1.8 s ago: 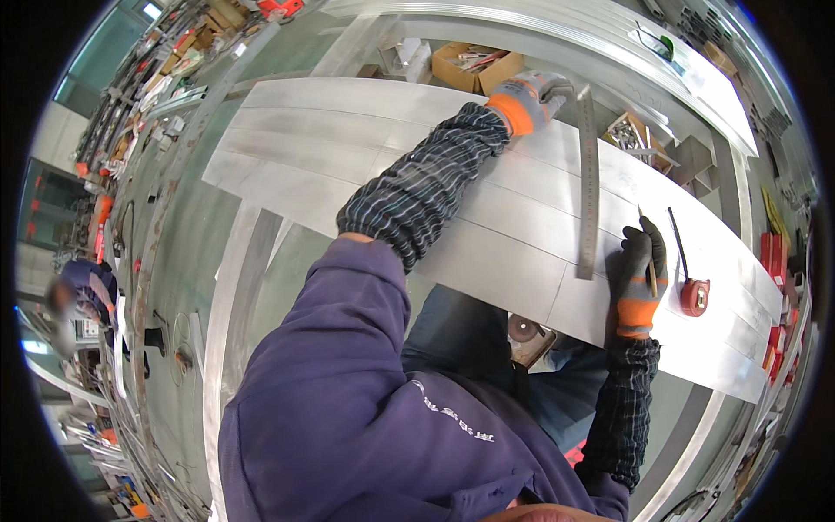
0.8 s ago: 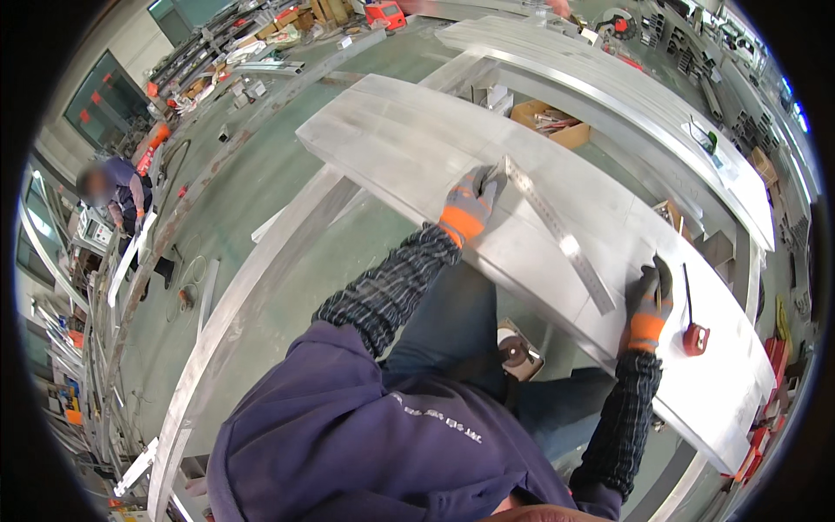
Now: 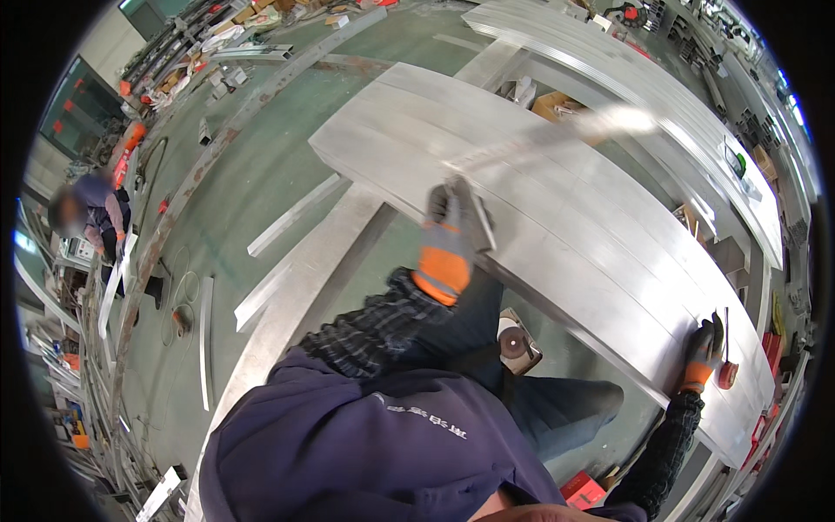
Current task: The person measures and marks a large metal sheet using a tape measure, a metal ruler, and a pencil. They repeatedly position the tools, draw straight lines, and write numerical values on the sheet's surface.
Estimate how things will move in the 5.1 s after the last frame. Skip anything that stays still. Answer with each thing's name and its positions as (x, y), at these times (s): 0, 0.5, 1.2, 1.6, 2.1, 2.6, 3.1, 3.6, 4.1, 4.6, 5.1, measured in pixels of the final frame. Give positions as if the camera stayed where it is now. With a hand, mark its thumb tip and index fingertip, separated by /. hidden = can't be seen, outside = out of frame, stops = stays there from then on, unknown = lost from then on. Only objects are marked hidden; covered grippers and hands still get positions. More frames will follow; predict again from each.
metal try square ruler: (535, 138) (360, 133) (365, 134) (365, 132) (371, 137) (367, 137) (368, 143) (359, 168) (374, 163) (381, 151) (381, 142)
wooden pencil: (712, 339) (646, 264) (378, 188) (378, 184) (378, 185) (378, 183) (349, 111) (345, 118) (361, 108) (377, 90) (421, 58)
left hand: (462, 204)/(466, 198) (347, 182)/(346, 181) (372, 202)/(359, 181) (368, 208)/(358, 184) (370, 215)/(363, 188) (366, 215)/(357, 185) (363, 200)/(363, 181) (365, 196)/(365, 182) (371, 210)/(370, 190) (372, 211)/(372, 193) (363, 214)/(360, 188)
right hand: (709, 323)/(713, 310) (639, 249)/(645, 226) (367, 201)/(368, 178) (365, 200)/(367, 177) (365, 203)/(368, 179) (367, 200)/(368, 175) (341, 120)/(341, 125) (332, 130)/(337, 138) (352, 119)/(353, 124) (368, 98)/(372, 104) (407, 64)/(415, 73)

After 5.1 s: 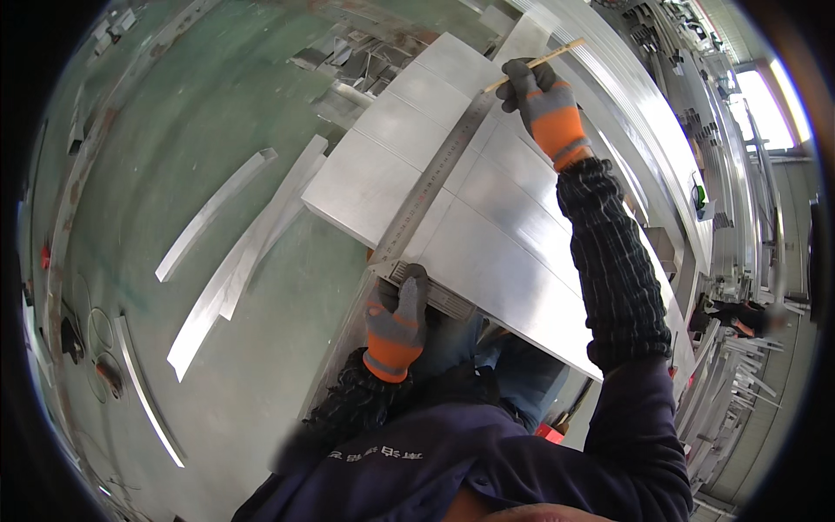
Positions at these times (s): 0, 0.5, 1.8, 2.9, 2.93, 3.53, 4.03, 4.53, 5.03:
metal try square ruler: (431, 180) (429, 183) hidden (491, 118) (492, 118) (495, 109) stops
wooden pencil: (532, 64) (518, 61) hidden (556, 120) (558, 123) (576, 121) stops
left hand: (412, 302)/(409, 269) (400, 304)/(414, 270) (557, 318)/(555, 226) (508, 242)/(494, 181) (513, 237)/(498, 176) (526, 210)/(502, 147) (532, 208)/(502, 147) (531, 204)/(499, 143) (531, 200)/(501, 144)
right hand: (509, 65)/(504, 75) (495, 69)/(496, 78) (530, 366)/(538, 337) (548, 113)/(549, 101) (549, 114)/(550, 102) (559, 111)/(554, 101) stops

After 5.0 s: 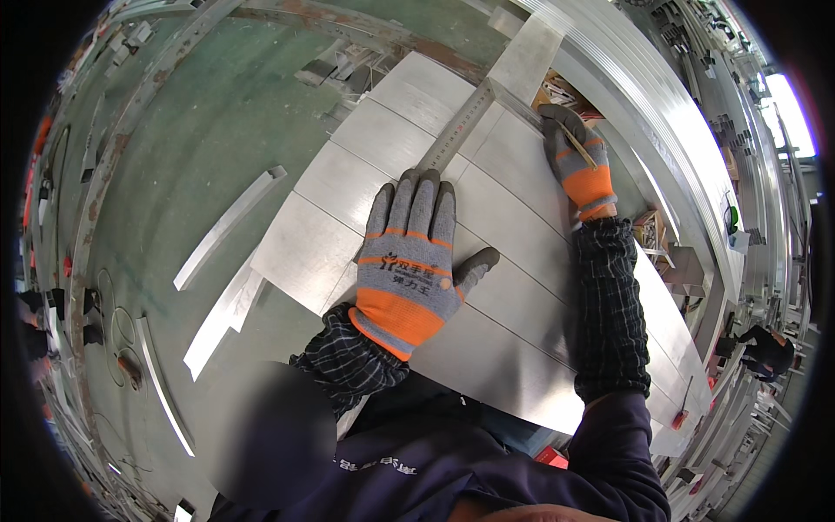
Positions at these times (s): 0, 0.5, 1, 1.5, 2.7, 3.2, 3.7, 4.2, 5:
metal try square ruler: (454, 133) (456, 135) (451, 142) (454, 143) (480, 122) (613, 274) (629, 343) stops
wooden pencil: (575, 144) (590, 101) (490, 68) (497, 67) (553, 112) (674, 351) (661, 399) (673, 418) (645, 438)
red tape measure: (678, 419) (678, 419) (678, 419) (678, 419) (678, 419) (678, 419) (678, 419) (670, 410) (634, 442)
left hand: (486, 254)/(445, 187) (481, 253)/(444, 187) (481, 256)/(446, 187) (482, 259)/(448, 190) (487, 267)/(469, 201) (475, 382)/(506, 352) (485, 362)/(510, 328) (503, 376)/(533, 348) (594, 460)/(627, 430)
right hand: (548, 126)/(544, 114) (550, 97)/(539, 86) (463, 85)/(464, 93) (473, 86)/(469, 87) (544, 102)/(553, 94) (673, 334)/(669, 325) (668, 386)/(672, 378) (678, 405)/(676, 407) (598, 436)/(658, 427)

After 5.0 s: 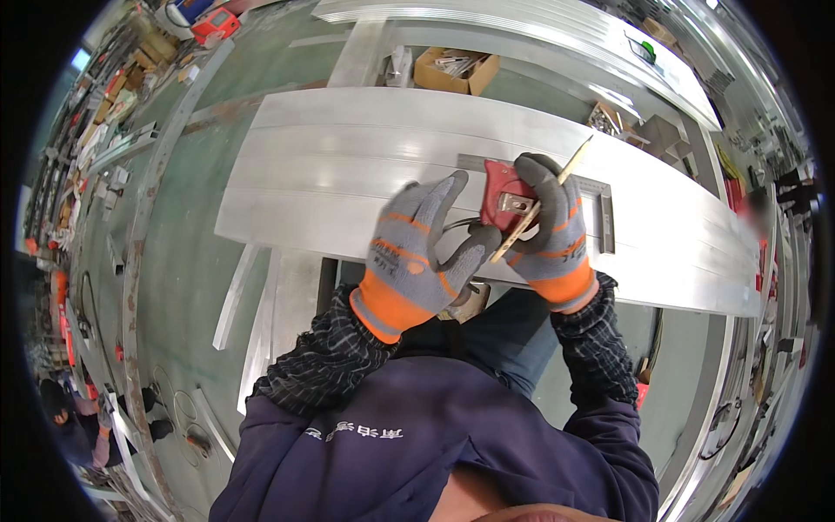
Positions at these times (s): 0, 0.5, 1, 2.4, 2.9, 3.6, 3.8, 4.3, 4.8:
wooden pencil: (541, 200) (429, 244) (334, 239) (356, 101) (323, 73) (312, 98) (325, 88) (332, 86) (333, 89)
red tape measure: (506, 198) (374, 255) (298, 302) (253, 267) (253, 273) (247, 264) (255, 272) stops
left hand: (486, 246)/(462, 181) (380, 264)/(390, 230) (315, 303)/(322, 279) (257, 226)/(261, 232) (252, 230)/(259, 237) (252, 231)/(259, 237) (252, 229)/(255, 236) (251, 236)/(255, 240) (254, 235)/(255, 240)
right hand: (488, 230)/(518, 166) (396, 261)/(398, 220) (316, 253)/(307, 233) (332, 92)/(329, 85) (303, 75)/(302, 78) (298, 102)/(293, 94) (300, 93)/(297, 89) (310, 101)/(307, 98) (312, 99)/(309, 100)

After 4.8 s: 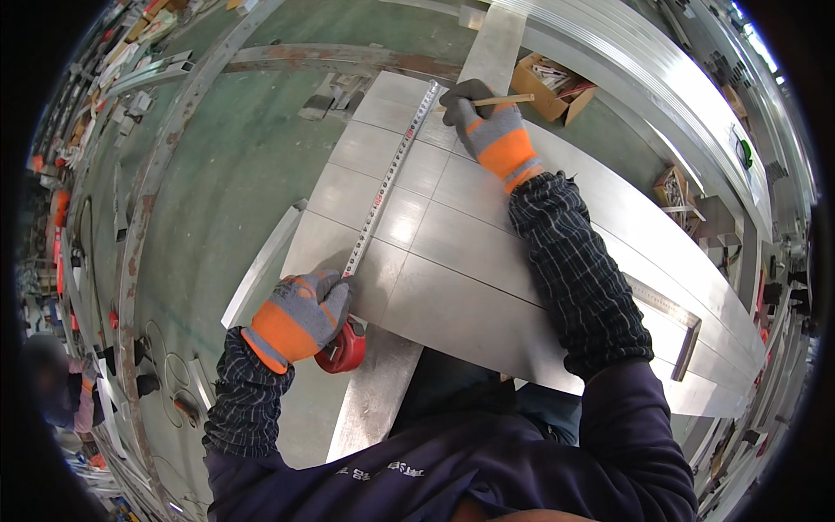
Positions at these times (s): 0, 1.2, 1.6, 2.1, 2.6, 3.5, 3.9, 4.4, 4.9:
wooden pencil: (489, 102) (523, 117) (559, 262) (503, 314) (493, 321) (428, 292) (424, 293) (429, 291) (505, 389)
red tape measure: (341, 347) (334, 335) (316, 404) (335, 394) (336, 360) (339, 361) (340, 362) (334, 373) (372, 409)
left hand: (345, 293)/(337, 288) (333, 276)/(333, 278) (308, 351)/(318, 354) (338, 345)/(339, 349) (344, 311)/(339, 315) (341, 315)/(335, 314) (342, 315)/(338, 317) (329, 320)/(331, 327) (368, 351)/(376, 366)
right hand: (455, 104)/(448, 102) (490, 109)/(480, 107) (526, 247)/(508, 240) (464, 308)/(452, 291) (454, 313)/(446, 295) (383, 294)/(378, 284) (380, 294)/(374, 282) (389, 293)/(381, 281) (473, 356)/(469, 337)

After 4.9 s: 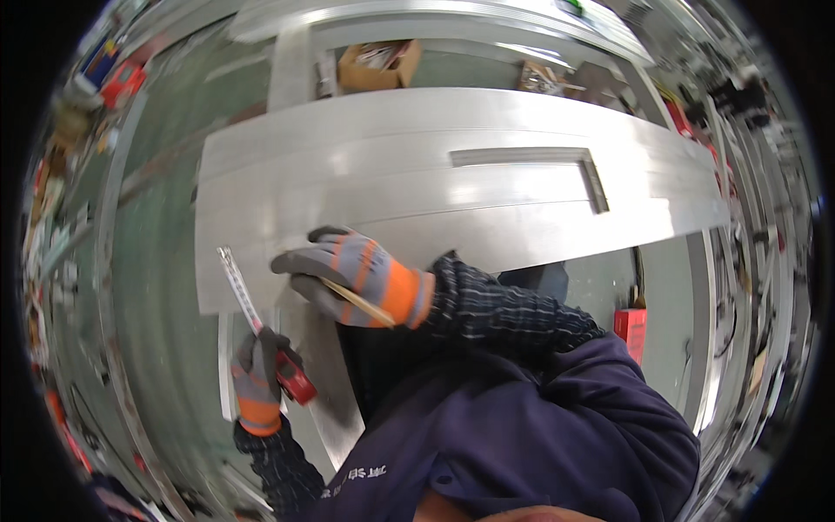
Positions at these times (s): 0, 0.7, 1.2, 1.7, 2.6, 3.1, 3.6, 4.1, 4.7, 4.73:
metal try square ruler: (522, 155) (512, 159) (618, 143) (633, 174) (668, 177) stops
wooden pencil: (350, 298) (586, 173) (669, 185) (679, 200) (654, 146) (642, 183) (687, 195) (687, 209) (694, 213) (694, 212)
red tape measure: (295, 381) (473, 328) (481, 359) (483, 364) (544, 383) (543, 371) (505, 358) (357, 303) (315, 259) (314, 258)
left hand: (262, 331)/(281, 344) (463, 271)/(462, 286) (460, 314)/(463, 324) (462, 327)/(465, 333) (539, 346)/(538, 344) (541, 333)/(536, 334) (486, 322)/(485, 322) (330, 261)/(329, 257) (303, 225)/(284, 219) (302, 222)/(282, 218)
right hand: (304, 283)/(280, 266) (585, 166)/(587, 143) (662, 178)/(667, 168) (677, 190)/(686, 183) (635, 136)/(629, 128) (629, 167)/(620, 161) (683, 184)/(692, 183) (688, 198)/(691, 198) (694, 200)/(700, 202) (694, 200)/(700, 203)

